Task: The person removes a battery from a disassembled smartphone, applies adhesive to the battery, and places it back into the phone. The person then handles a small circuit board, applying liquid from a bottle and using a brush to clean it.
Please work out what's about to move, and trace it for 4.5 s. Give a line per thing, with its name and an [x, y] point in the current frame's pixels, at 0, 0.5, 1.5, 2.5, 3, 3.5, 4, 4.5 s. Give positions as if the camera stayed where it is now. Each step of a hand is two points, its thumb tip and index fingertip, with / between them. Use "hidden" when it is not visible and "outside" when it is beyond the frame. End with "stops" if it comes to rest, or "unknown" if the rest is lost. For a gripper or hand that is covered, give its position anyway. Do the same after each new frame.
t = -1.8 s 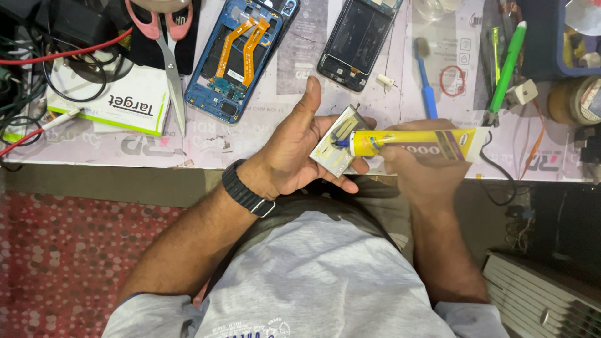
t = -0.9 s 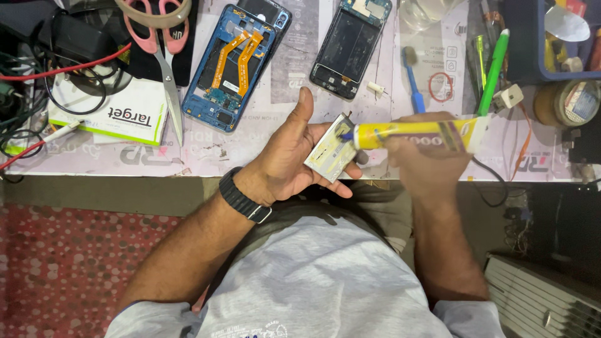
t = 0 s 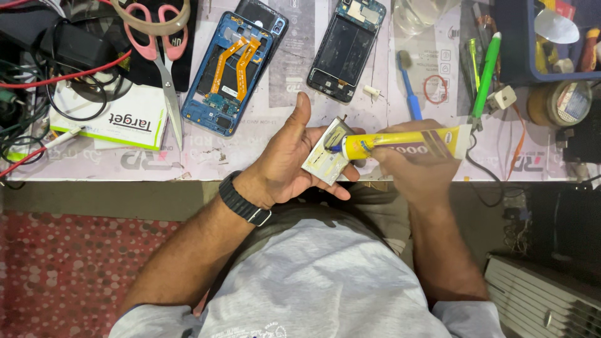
yellow T7000 glue tube: [404, 144] [415, 131] [424, 133] [411, 162] [410, 160] [415, 155] [419, 153] [430, 140]
right hand: [382, 144]/[395, 127] [389, 135]/[402, 121] [405, 136]/[415, 120] [389, 170]/[401, 152] [387, 170]/[401, 150] [393, 164]/[406, 146] [396, 160]/[410, 142] [405, 147]/[418, 132]

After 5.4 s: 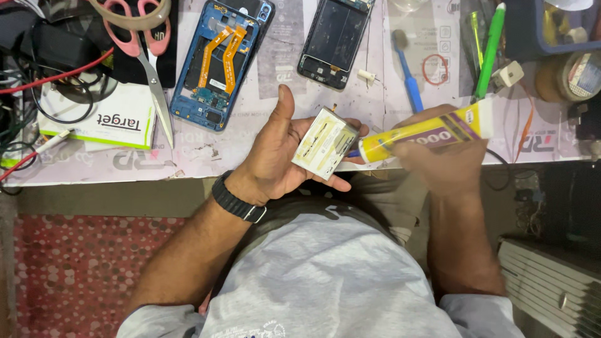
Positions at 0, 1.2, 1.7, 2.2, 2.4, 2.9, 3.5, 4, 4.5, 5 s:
white phone battery: [325, 144] [325, 144] [360, 213] [335, 163] [324, 137] [325, 136] [326, 136] stops
yellow T7000 glue tube: [424, 133] [417, 140] [441, 215] [426, 149] [425, 117] [434, 109] [394, 125] [413, 107] [417, 97] [420, 96]
left hand: [277, 88]/[359, 125] [276, 89]/[359, 125] [334, 162]/[392, 201] [302, 112]/[365, 145] [275, 84]/[356, 119] [277, 80]/[357, 119] [281, 83]/[361, 119] stops
right hand: [400, 147]/[412, 125] [390, 153]/[403, 133] [422, 216]/[428, 203] [406, 160]/[417, 147] [403, 129]/[415, 113] [411, 117]/[423, 98] [367, 135]/[382, 112] [384, 115]/[401, 95] [384, 110]/[401, 89] [394, 105]/[410, 83]

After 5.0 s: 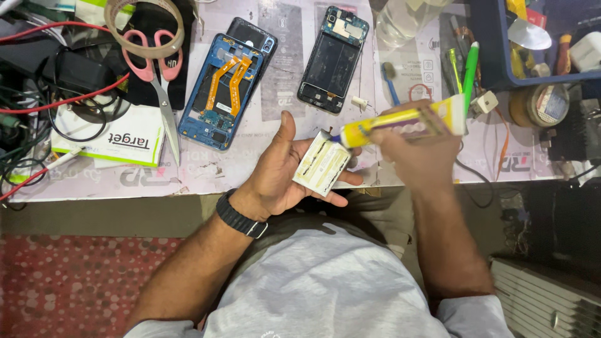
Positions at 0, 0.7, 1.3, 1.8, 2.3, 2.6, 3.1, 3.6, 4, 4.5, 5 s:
white phone battery: [322, 163] [365, 161] [371, 167] stops
yellow T7000 glue tube: [402, 124] [501, 133] [511, 142] [464, 144] [437, 134] [434, 133] [440, 136] [436, 136] [468, 145] [493, 160] [486, 167]
small white glue cap: [360, 101] [360, 101] [376, 120] [396, 143] [384, 148] [380, 144] [379, 145] [377, 146] stops
left hand: [281, 115]/[354, 145] [376, 133]/[356, 125] [371, 97]/[370, 96] [404, 151]/[407, 136] [392, 156]/[403, 137] [389, 152]/[396, 137] [390, 154]/[398, 139] [392, 155]/[403, 137] [385, 157]/[394, 141] [379, 156]/[376, 151] [380, 152]/[367, 152]
right hand: [379, 132]/[392, 113] [492, 132]/[486, 118] [486, 143]/[471, 124] [456, 146]/[432, 127] [441, 134]/[414, 116] [437, 132]/[414, 117] [436, 134]/[416, 119] [436, 134]/[414, 118] [446, 144]/[437, 120] [440, 158]/[459, 132] [421, 165]/[442, 137]

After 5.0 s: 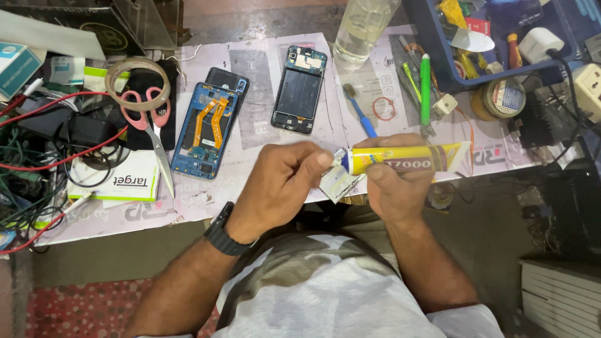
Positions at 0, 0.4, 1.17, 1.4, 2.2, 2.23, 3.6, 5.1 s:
white phone battery: [338, 178] [338, 178] [338, 178] [332, 175] [347, 171] [351, 170] [303, 88] [309, 107]
yellow T7000 glue tube: [406, 160] [393, 150] [398, 117] stops
small white glue cap: [335, 161] [335, 157] [387, 160] [403, 160] stops
black opened smartphone with circuit board: [300, 89] [300, 89] [300, 89] [300, 89] [300, 89] [300, 89] [301, 88] [304, 104]
left hand: [332, 163]/[325, 165] [336, 158]/[328, 163] [291, 160]/[283, 125] [322, 203]/[304, 148] [342, 200]/[315, 149] [341, 198]/[319, 151] [279, 103]/[267, 85] [294, 147]/[283, 109]
right hand: [372, 169]/[386, 143] [370, 155]/[373, 140] [387, 128]/[413, 99] [346, 191]/[357, 150] [369, 196]/[392, 165] [364, 196]/[389, 163] [312, 119]/[319, 64] [312, 118]/[330, 110]

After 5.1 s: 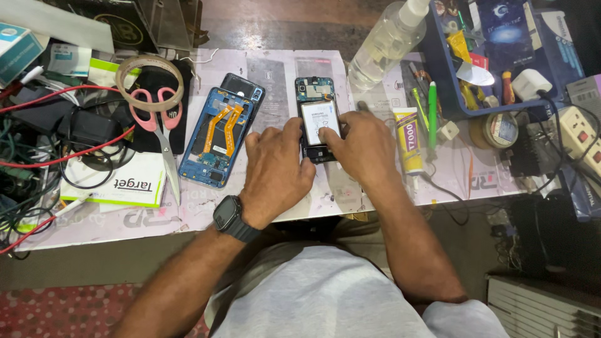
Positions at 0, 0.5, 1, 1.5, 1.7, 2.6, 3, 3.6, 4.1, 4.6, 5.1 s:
white phone battery: [320, 122] [319, 125] [322, 123] [324, 124] [325, 122] [318, 162] [320, 168] [319, 164] [318, 171] stops
black opened smartphone with circuit board: [318, 119] [317, 122] [320, 120] [321, 120] [324, 118] [321, 150] [325, 158] [322, 153] [322, 160] stops
left hand: [307, 162]/[299, 123] [307, 171]/[302, 132] [311, 173]/[305, 132] [320, 182]/[311, 139] [320, 182]/[309, 139] [318, 163]/[324, 142] [316, 170]/[322, 150] [316, 166]/[318, 149] [317, 167]/[322, 149] stops
right hand: [323, 133]/[340, 127] [326, 135]/[338, 126] [326, 138]/[343, 129] [325, 132]/[346, 124] [337, 129]/[345, 115] [333, 166]/[331, 152] [337, 159]/[332, 154] [327, 177]/[333, 136] [326, 185]/[328, 147] [328, 179]/[333, 143] [354, 155]/[353, 132]

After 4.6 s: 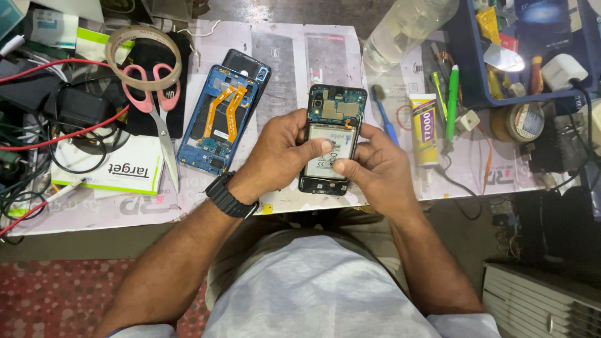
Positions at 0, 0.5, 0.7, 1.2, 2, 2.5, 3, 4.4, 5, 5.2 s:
white phone battery: [330, 153] [328, 156] [330, 160] [330, 164] [322, 165] stops
black opened smartphone with circuit board: [332, 139] [332, 141] [334, 146] [335, 149] [327, 151] stops
left hand: [328, 146]/[333, 130] [331, 151]/[336, 133] [332, 155]/[336, 139] [334, 157]/[336, 144] [336, 146]/[331, 128] [331, 145]/[320, 132] [329, 144]/[316, 131] [317, 145]/[318, 128] [321, 145]/[327, 123] [322, 146]/[327, 121]
right hand: [337, 164]/[345, 124] [369, 139]/[369, 113] [366, 134]/[362, 115] [360, 134]/[357, 117] [348, 140]/[352, 123] [345, 141]/[348, 124] [343, 143]/[349, 126] [349, 143]/[348, 120] [345, 137]/[348, 120] [342, 137]/[346, 120]

